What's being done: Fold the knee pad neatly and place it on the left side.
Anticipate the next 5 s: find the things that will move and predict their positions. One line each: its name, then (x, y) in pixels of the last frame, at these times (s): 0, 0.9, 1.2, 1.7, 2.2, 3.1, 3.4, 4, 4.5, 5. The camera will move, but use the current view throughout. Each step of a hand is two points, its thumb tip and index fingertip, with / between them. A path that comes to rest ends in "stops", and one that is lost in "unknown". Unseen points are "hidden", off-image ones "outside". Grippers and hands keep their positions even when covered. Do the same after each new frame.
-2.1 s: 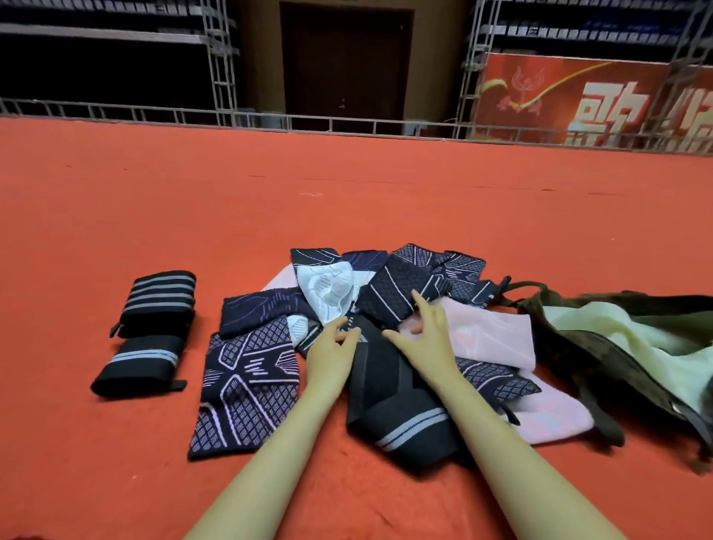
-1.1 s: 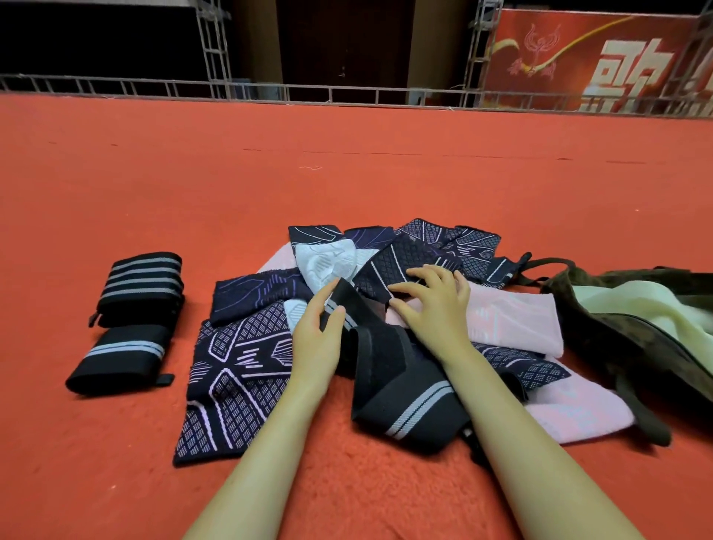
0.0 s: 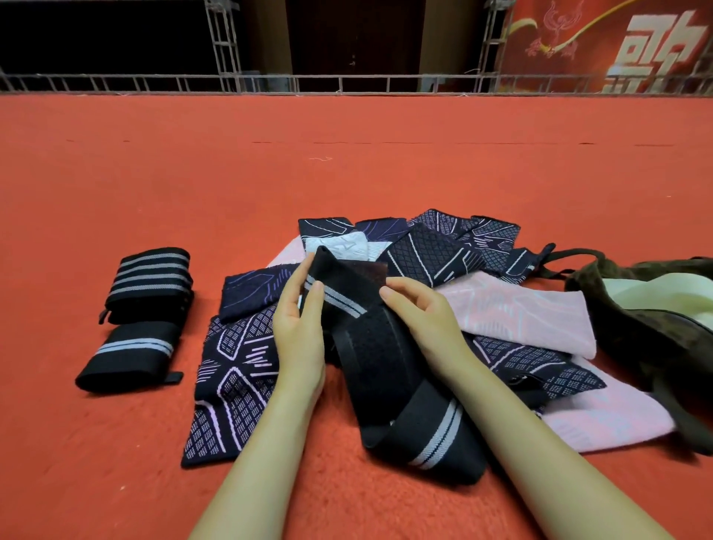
black wrap strap with grey double stripe: (390, 367) (415, 374) (413, 386) (387, 335) (410, 357) (313, 337) (352, 367) (314, 367) (291, 371) (303, 369)
left hand: (323, 282)/(316, 255) (419, 329)/(391, 296) (387, 309)/(387, 304) (333, 289)/(345, 286) (385, 316)/(379, 290) (158, 309)/(114, 264) (206, 353)/(208, 331) (372, 346)/(392, 341) (384, 325)/(403, 330) (417, 398)/(435, 358)
right hand: (380, 293)/(374, 287) (410, 278)/(409, 280) (403, 281)/(398, 283) (468, 266)/(464, 264) (436, 288)/(432, 281) (490, 293)/(490, 284) (560, 325)/(562, 314) (500, 335)/(502, 309) (454, 379)/(436, 373) (449, 365)/(442, 345)

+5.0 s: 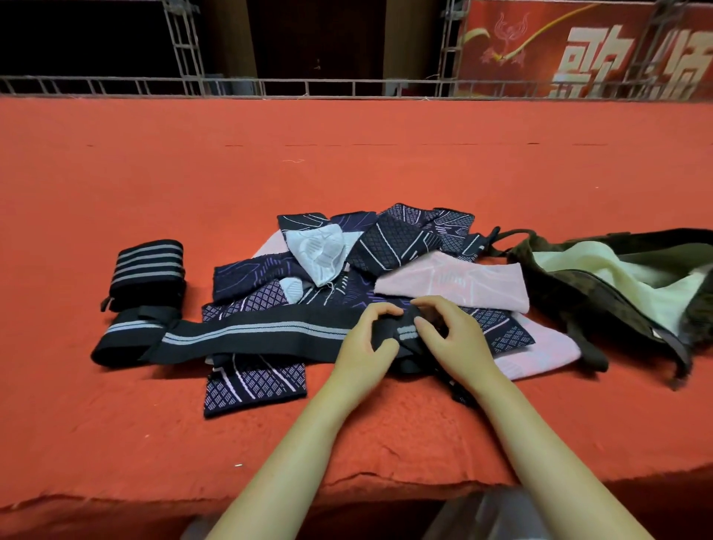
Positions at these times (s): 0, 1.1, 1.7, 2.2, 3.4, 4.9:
black wrap strap with grey double stripe: (295, 332) (319, 314) (334, 319) (321, 318) (326, 321) (306, 332)
left hand: (390, 345)/(403, 314) (368, 326)/(386, 316) (393, 329)/(398, 326) (378, 312)/(392, 312) (405, 335)/(409, 329) (364, 310)/(366, 295)
right hand: (416, 321)/(409, 306) (400, 336)/(392, 322) (510, 275)/(508, 284) (408, 319)/(401, 315) (449, 337)/(463, 305) (383, 334)/(384, 305)

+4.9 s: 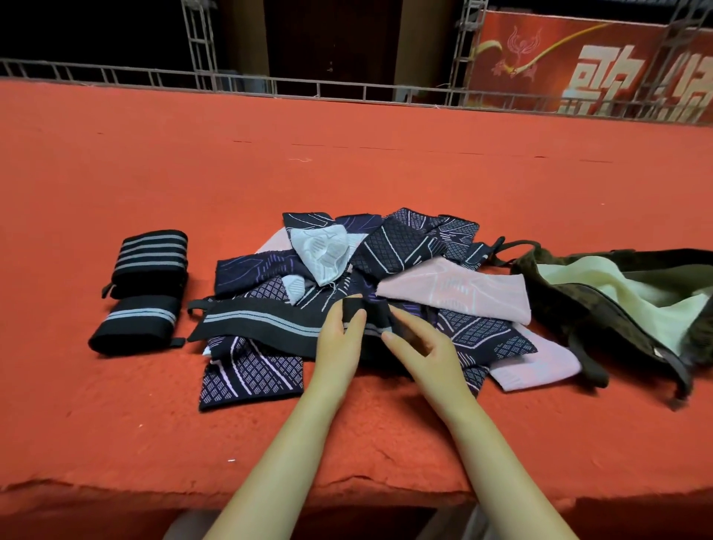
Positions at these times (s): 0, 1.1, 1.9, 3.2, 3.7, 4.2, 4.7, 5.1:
black wrap strap with grey double stripe: (306, 331) (333, 327) (385, 325) (397, 337) (399, 331) (403, 330) (406, 336) (410, 334)
left hand: (366, 312)/(369, 298) (361, 299)/(392, 301) (377, 317)/(385, 292) (388, 312)/(401, 309) (337, 300)/(350, 294) (368, 308)/(358, 280) (392, 319)/(372, 286) (366, 303)/(381, 316)
right hand: (384, 337)/(387, 308) (395, 329)/(385, 308) (409, 324)/(407, 304) (394, 322)/(400, 313) (413, 319)/(409, 309) (418, 317)/(424, 306) (418, 315)/(410, 311) (416, 319)/(414, 306)

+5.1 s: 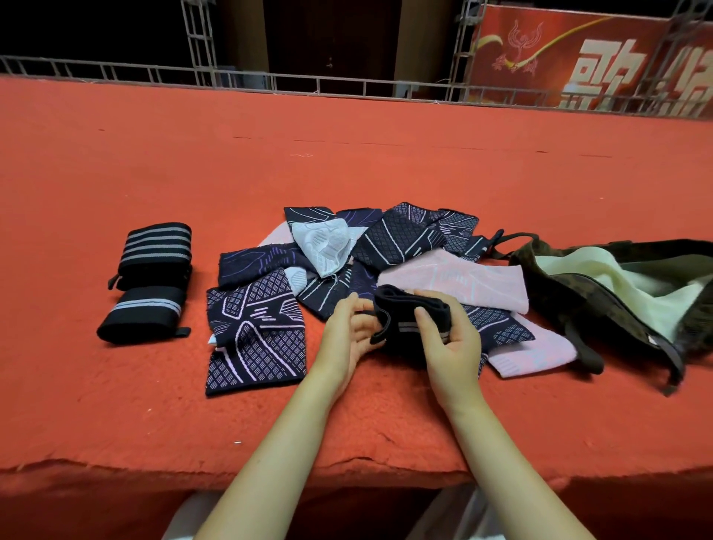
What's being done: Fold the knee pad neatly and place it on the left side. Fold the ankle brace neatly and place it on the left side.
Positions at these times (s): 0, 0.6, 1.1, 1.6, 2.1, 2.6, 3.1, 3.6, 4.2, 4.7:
black wrap strap with grey double stripe: (410, 323) (406, 338) (396, 305) (279, 285) (153, 305) (150, 299) (139, 300) stops
navy knit sleeve with purple pattern: (366, 303) (366, 303) (366, 303) (366, 303) (366, 303) (366, 303) (366, 303) (426, 314) (385, 268) (376, 250)
pale pink knit sleeve: (455, 281) (455, 281) (455, 281) (455, 281) (455, 281) (455, 281) (455, 281) (455, 281) (434, 263) (438, 271)
black knit sleeve with pink pattern: (492, 330) (492, 330) (492, 330) (492, 330) (492, 330) (492, 330) (492, 330) (451, 339) (473, 284) (474, 294)
left hand: (367, 293)/(381, 306) (387, 308)/(405, 318) (362, 313)/(371, 277) (258, 273)/(268, 280) (123, 294)/(126, 294) (116, 285)/(110, 288) (266, 272)/(279, 259) (413, 326)/(404, 311) (333, 293)/(348, 285) (336, 273)/(332, 270)
right hand: (415, 308)/(413, 295) (432, 319)/(407, 324) (409, 313)/(422, 282) (295, 270)/(285, 261) (165, 296)/(167, 304) (159, 294)/(174, 301) (353, 301)/(340, 287) (446, 343)/(441, 300) (502, 271)/(499, 280) (472, 254)/(477, 271)

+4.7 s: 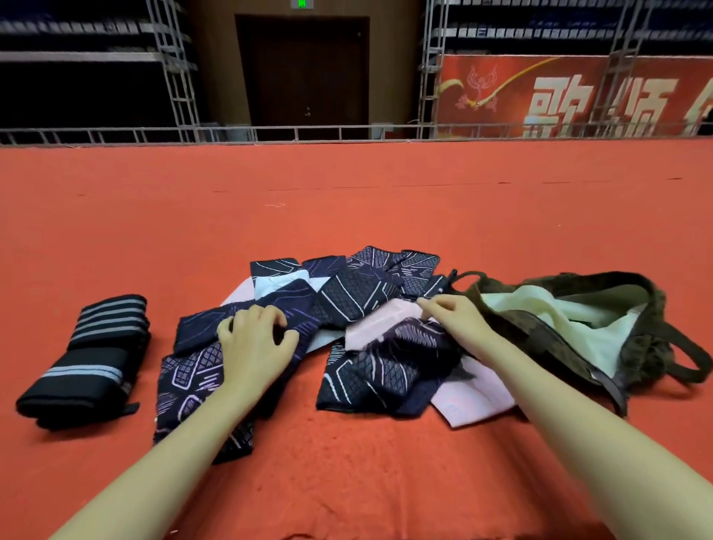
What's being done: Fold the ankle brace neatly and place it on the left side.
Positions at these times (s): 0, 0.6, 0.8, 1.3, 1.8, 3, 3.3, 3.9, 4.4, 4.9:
black knit sleeve with white pattern: (354, 295) (368, 299) (322, 294) (288, 328) (264, 404) (327, 449) (305, 435) (279, 445) (312, 440) (275, 427)
pale pink knit sleeve: (384, 323) (396, 337) (395, 330) (422, 323) (410, 326) stops
black knit sleeve with pink pattern: (421, 343) (386, 379) (379, 376) (382, 357) (437, 386) stops
left hand: (286, 332)/(282, 329) (364, 301)/(349, 286) (313, 282)/(308, 279) (269, 314)/(274, 326) (247, 367)/(238, 384) (247, 414)/(255, 396) (223, 401)/(226, 380) (247, 418)/(255, 409) (297, 415)/(287, 388) (257, 397)/(268, 365)
right hand: (418, 302)/(424, 318) (388, 360)/(406, 362) (392, 355)/(407, 357) (400, 335)/(413, 307) (299, 374)/(304, 387) (329, 410)/(348, 410) (352, 409)/(351, 409) (301, 416)/(283, 410) (331, 398)/(315, 391) (300, 411)/(298, 388)

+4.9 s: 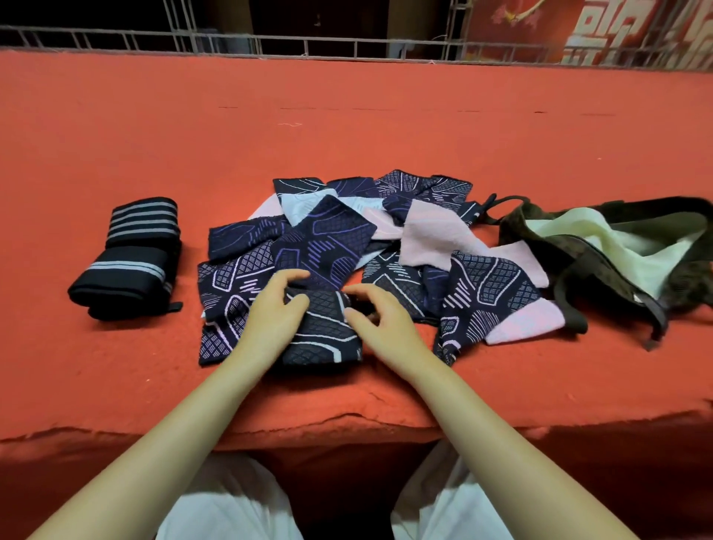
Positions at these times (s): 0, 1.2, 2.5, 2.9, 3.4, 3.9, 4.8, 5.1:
black knit sleeve with white pattern: (317, 328) (287, 322) (85, 370) (109, 369) stops
black knit sleeve with pink pattern: (236, 295) (236, 295) (229, 299) (249, 301) (279, 267) (312, 297) (292, 287) (260, 279)
left hand: (301, 300)/(310, 271) (259, 312)/(247, 264) (167, 323)/(175, 304) (231, 306)/(225, 289) (258, 225)/(259, 222) (272, 264)/(282, 288) (243, 260)/(241, 244) (198, 259)/(186, 244)
right hand: (345, 314)/(340, 294) (327, 325)/(331, 293) (240, 321)/(236, 305) (292, 295)/(300, 275) (307, 263)/(309, 240) (318, 267)/(312, 261) (331, 256)/(329, 253) (320, 275)/(319, 270)

